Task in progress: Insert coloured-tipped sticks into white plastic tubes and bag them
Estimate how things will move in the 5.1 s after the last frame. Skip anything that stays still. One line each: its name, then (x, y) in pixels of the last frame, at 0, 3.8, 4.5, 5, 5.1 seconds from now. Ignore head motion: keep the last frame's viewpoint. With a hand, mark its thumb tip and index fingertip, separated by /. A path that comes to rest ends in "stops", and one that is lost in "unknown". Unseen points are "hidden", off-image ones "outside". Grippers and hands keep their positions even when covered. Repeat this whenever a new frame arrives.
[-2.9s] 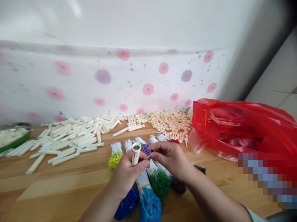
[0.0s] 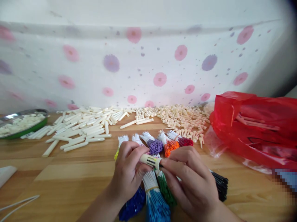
white plastic tube: (148, 160) (145, 148) (151, 162) stops
cream plastic cap with stem: hidden hidden (184, 155) (164, 168) (163, 167)
left hand: (149, 167)/(149, 150) (146, 151)/(148, 151) (148, 165)/(153, 166) (151, 167)/(157, 167) (152, 167)/(157, 167)
right hand: (168, 168)/(161, 164) (197, 140)/(199, 136) (191, 169)/(198, 154) (166, 177)/(162, 166) (164, 175)/(160, 163)

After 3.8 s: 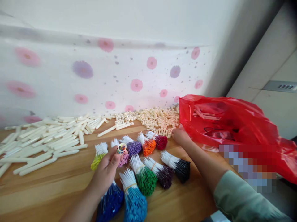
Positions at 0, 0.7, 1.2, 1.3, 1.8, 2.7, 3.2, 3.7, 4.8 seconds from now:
white plastic tube: (121, 150) (125, 162) (124, 164) (124, 163) (126, 161) (137, 167) (139, 168) (135, 172) (126, 174)
cream plastic cap with stem: hidden (140, 147) (129, 161) (130, 161) (131, 157) (139, 153) (142, 156) (140, 154) (131, 170)
left hand: (120, 153)/(125, 153) (120, 164)/(129, 166) (123, 165)/(132, 165) (124, 165)/(132, 165) (127, 165)/(131, 162) (136, 167)/(137, 184) (138, 167)/(139, 185) (133, 166)/(139, 182) (129, 174)/(137, 169)
right hand: (171, 137)/(172, 133) (147, 156)/(147, 143) (132, 168)/(126, 159) (131, 168)/(125, 158) (136, 162)/(129, 154) (141, 149)/(145, 156) (139, 150)/(151, 155) (137, 147)/(149, 155) (138, 185)/(131, 180)

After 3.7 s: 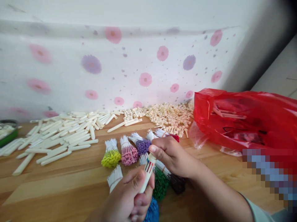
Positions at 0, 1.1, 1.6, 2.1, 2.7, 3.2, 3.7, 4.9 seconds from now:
white plastic tube: (147, 176) (137, 180) (138, 180) (139, 176) (141, 166) (140, 161) (137, 169) (230, 120)
cream plastic cap with stem: (152, 157) (145, 180) hidden hidden (145, 157) (144, 150) (139, 145) hidden
left hand: (144, 170)/(151, 188) (141, 180)/(149, 175) (144, 179)/(151, 177) (144, 181)/(150, 177) (143, 167)/(145, 172) (141, 164)/(147, 169) (136, 158)/(144, 168) unknown
right hand: (149, 149)/(163, 158) (155, 203)/(144, 194) (144, 201)/(137, 207) (145, 179)/(145, 193) (147, 155)/(145, 162) (139, 161)/(138, 148) (145, 155)/(143, 133) (252, 117)/(245, 117)

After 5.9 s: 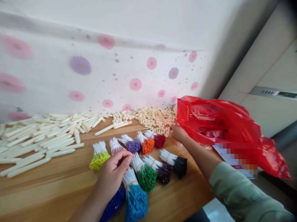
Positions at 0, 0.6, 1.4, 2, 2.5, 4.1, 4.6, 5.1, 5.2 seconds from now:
white plastic tube: (104, 129) (104, 129) (104, 129) (100, 132) (91, 147) (113, 158) (118, 161) (122, 171) (123, 171)
yellow-tipped stick: hidden hidden hidden hidden hidden (123, 164) (133, 159) (139, 172) (135, 170)
left hand: (132, 156)/(133, 158) (149, 182)/(149, 155) (130, 156)/(132, 152) (72, 141)/(74, 142) (94, 146)/(91, 136) (129, 159)/(128, 165) (133, 163)/(132, 164) (137, 167)/(135, 168) (137, 166)/(135, 169)
right hand: (168, 131)/(168, 128) (143, 174)/(142, 172) (173, 142)/(175, 145) (108, 133)/(106, 128) (95, 144)/(93, 140) (131, 159)/(128, 151) (138, 155)/(137, 156) (151, 184)/(147, 182) (146, 182)/(140, 180)

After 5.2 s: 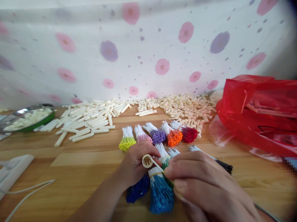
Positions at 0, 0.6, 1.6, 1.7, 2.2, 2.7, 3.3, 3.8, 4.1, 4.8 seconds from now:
white plastic tube: (147, 161) (149, 160) (144, 153) (145, 153) (149, 148) (111, 128) (100, 146) (135, 150) (140, 148) (148, 162)
yellow-tipped stick: (163, 172) (155, 162) (157, 152) (158, 151) hidden hidden hidden hidden hidden hidden
pink-tipped stick: hidden hidden hidden hidden hidden hidden (143, 146) (151, 160) (154, 160) (163, 171)
left hand: (162, 160)/(159, 162) (159, 157)/(156, 162) (156, 157)/(159, 148) (157, 156)/(160, 150) (155, 152)/(158, 144) (130, 130)/(129, 132) (138, 136)/(138, 139) (154, 151)/(154, 156) (156, 152)/(154, 159) (160, 157)/(156, 164)
right hand: (177, 191)/(172, 195) (168, 174)/(159, 173) (164, 152)/(159, 155) (163, 151)/(160, 155) (160, 147)/(160, 152) (159, 136)/(155, 137) (146, 147)/(145, 149) (158, 151)/(154, 139) (163, 148)/(158, 146) (174, 186)/(164, 187)

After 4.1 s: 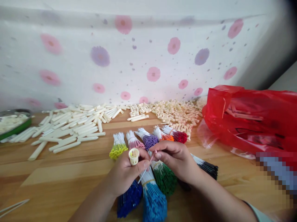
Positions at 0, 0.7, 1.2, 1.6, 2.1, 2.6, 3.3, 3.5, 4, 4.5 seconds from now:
white plastic tube: (134, 157) (140, 170) (143, 165) (148, 162) (146, 156) (140, 149) (144, 150) (144, 160) (135, 153) (139, 167)
pink-tipped stick: (147, 167) (156, 178) (146, 167) hidden hidden hidden hidden hidden hidden hidden
purple-tipped stick: hidden hidden hidden hidden hidden hidden hidden (156, 156) (151, 154) (192, 187)
left hand: (149, 159)/(147, 166) (153, 164)/(149, 172) (148, 160)/(146, 166) (151, 162)/(146, 162) (145, 157)/(142, 159) (135, 150)/(141, 146) (140, 152)/(146, 147) (149, 159)/(150, 160) (151, 156)/(150, 163) (153, 162)/(153, 160)
right hand: (156, 155)/(151, 153) (167, 193)/(157, 195) (154, 171)/(145, 170) (155, 161)/(153, 167) (151, 156)/(148, 162) (155, 138)/(155, 139) (175, 139)/(174, 144) (166, 156)/(161, 160) (155, 151)/(152, 148) (207, 207)/(215, 196)

